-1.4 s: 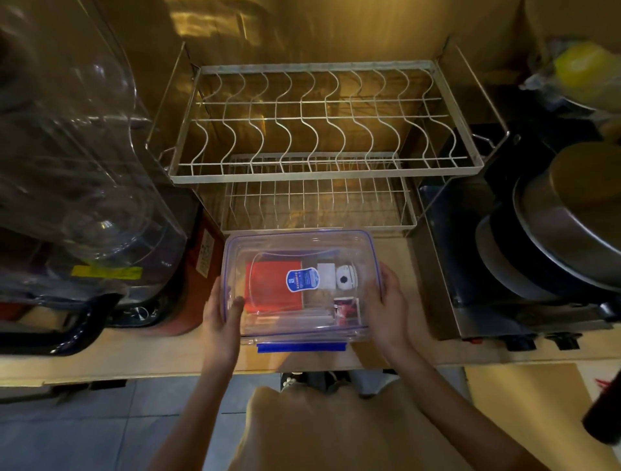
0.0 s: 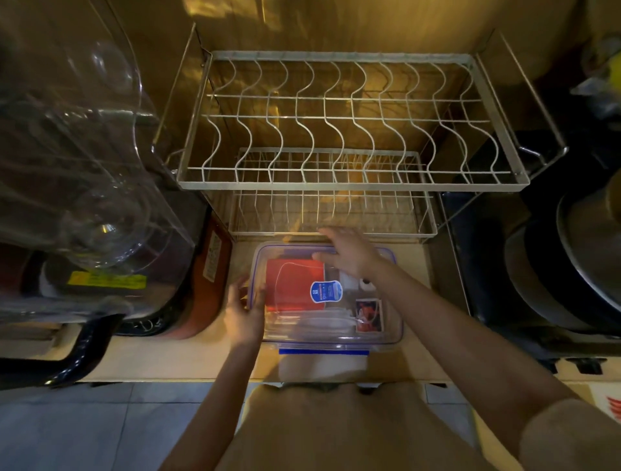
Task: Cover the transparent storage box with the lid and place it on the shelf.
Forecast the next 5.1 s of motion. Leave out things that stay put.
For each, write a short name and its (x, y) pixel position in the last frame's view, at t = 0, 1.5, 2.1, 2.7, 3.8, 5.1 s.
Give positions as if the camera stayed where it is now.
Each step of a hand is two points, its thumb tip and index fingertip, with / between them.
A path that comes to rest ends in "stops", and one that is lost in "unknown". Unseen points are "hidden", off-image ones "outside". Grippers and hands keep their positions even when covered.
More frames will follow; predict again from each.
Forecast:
clear plastic lid with blue clips: (326, 294) (325, 300) (326, 298) (324, 300) (330, 302) (346, 74)
transparent storage box with small items: (326, 302) (325, 307) (325, 307) (324, 309) (330, 315) (348, 117)
left hand: (264, 283)/(249, 276) (261, 288)/(247, 283) (261, 287)/(245, 280) (262, 288)/(246, 278) (257, 298)/(254, 302) (219, 94)/(225, 97)
right hand: (311, 255)/(318, 227) (314, 253)/(324, 236) (332, 361)/(323, 314) (324, 353)/(323, 334) (406, 291)/(402, 290) (472, 34)/(466, 65)

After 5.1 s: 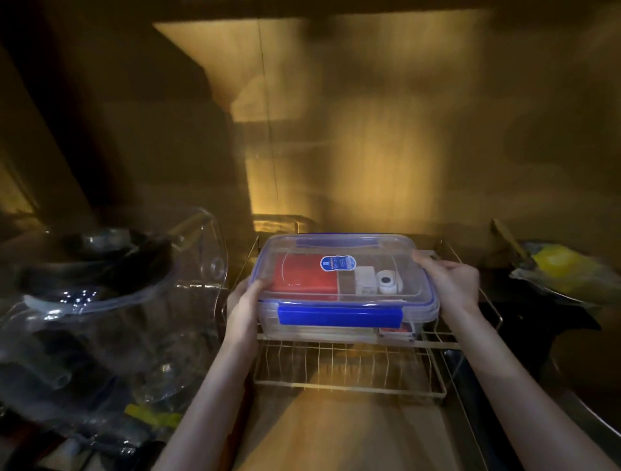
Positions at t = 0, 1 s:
clear plastic lid with blue clips: (342, 271) (319, 239)
transparent storage box with small items: (342, 296) (319, 259)
left hand: (269, 281)/(271, 281) (328, 255)/(316, 235)
right hand: (411, 253)/(414, 267) (380, 226)/(381, 241)

